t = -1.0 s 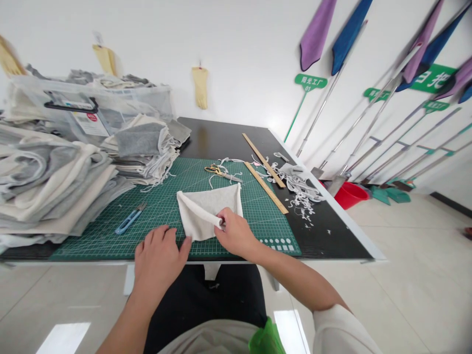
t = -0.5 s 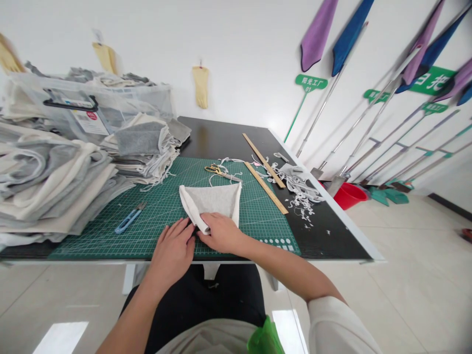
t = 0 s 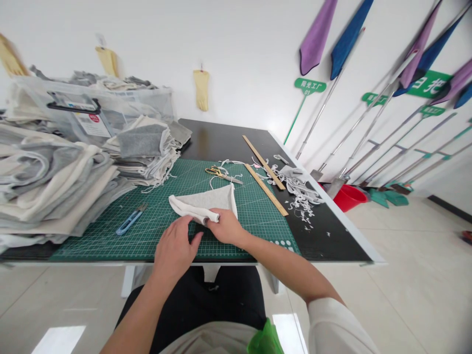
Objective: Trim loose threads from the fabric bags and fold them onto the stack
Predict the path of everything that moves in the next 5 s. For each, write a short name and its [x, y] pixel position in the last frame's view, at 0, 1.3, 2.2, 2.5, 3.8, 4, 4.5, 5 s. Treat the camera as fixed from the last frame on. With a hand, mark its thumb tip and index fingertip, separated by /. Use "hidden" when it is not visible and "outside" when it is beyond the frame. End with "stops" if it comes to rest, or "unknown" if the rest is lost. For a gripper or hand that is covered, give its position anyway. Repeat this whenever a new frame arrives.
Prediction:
light grey fabric bag: [206, 206] [200, 211] [190, 220] [190, 220] [188, 221] [188, 221] [182, 223] [185, 228]
left hand: [199, 231]/[192, 217] [180, 242]/[187, 243] [177, 253]/[183, 251] [179, 257]/[188, 247] [180, 260]/[187, 260] [180, 258]/[185, 260] [166, 249]/[165, 242] [163, 259]/[166, 264]
right hand: [209, 220]/[204, 224] [198, 230]/[203, 238] [179, 268]/[182, 253] [191, 253]/[189, 251] [189, 256]/[187, 246] [186, 256]/[183, 241] [215, 243]/[213, 239] [224, 248]/[219, 239]

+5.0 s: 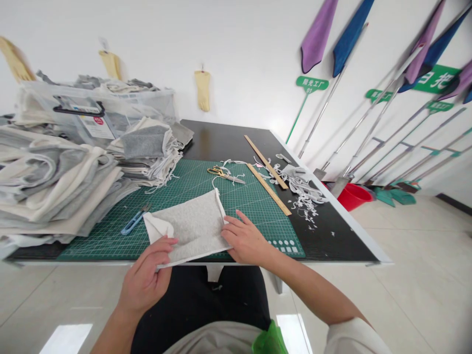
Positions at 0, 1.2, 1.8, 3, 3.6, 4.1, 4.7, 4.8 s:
light grey fabric bag: [188, 228] [181, 220] [179, 217] [177, 215] [177, 215] [184, 224] [189, 229] [189, 228]
left hand: [167, 259]/[170, 264] [159, 245]/[161, 247] [160, 247]/[163, 247] [145, 240]/[149, 238] [138, 238]/[143, 236] [151, 251]/[154, 249] [162, 266]/[171, 256] [160, 266]/[170, 254]
right hand: [228, 248]/[222, 239] [207, 244]/[202, 229] [209, 217]/[208, 213] [208, 213]/[207, 212] [214, 217]/[212, 215] [224, 216]/[223, 218] [230, 218]/[230, 218] [231, 219]/[231, 219]

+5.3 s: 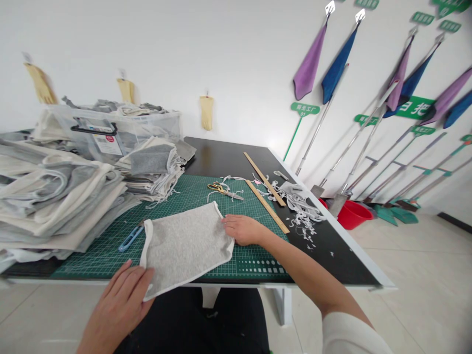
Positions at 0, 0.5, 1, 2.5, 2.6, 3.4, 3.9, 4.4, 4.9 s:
light grey fabric bag: [187, 248] [189, 250] [194, 256] [180, 236] [178, 235] [172, 229] [167, 231] stops
left hand: [154, 284]/[156, 273] [139, 296]/[155, 280] [151, 299]/[164, 280] unknown
right hand: [229, 236]/[228, 236] [231, 237]/[228, 236] [238, 241]/[232, 240] [213, 206]/[216, 209] [211, 203]/[213, 204] [194, 204]/[198, 201] [188, 231]/[185, 219] [187, 221]/[185, 216] [188, 212]/[185, 206]

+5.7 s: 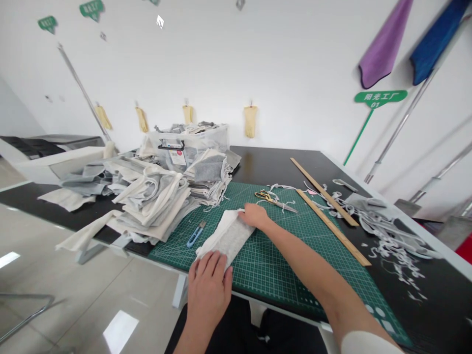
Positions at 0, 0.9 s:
right hand: [241, 212]/[245, 209] [255, 203]/[254, 199]

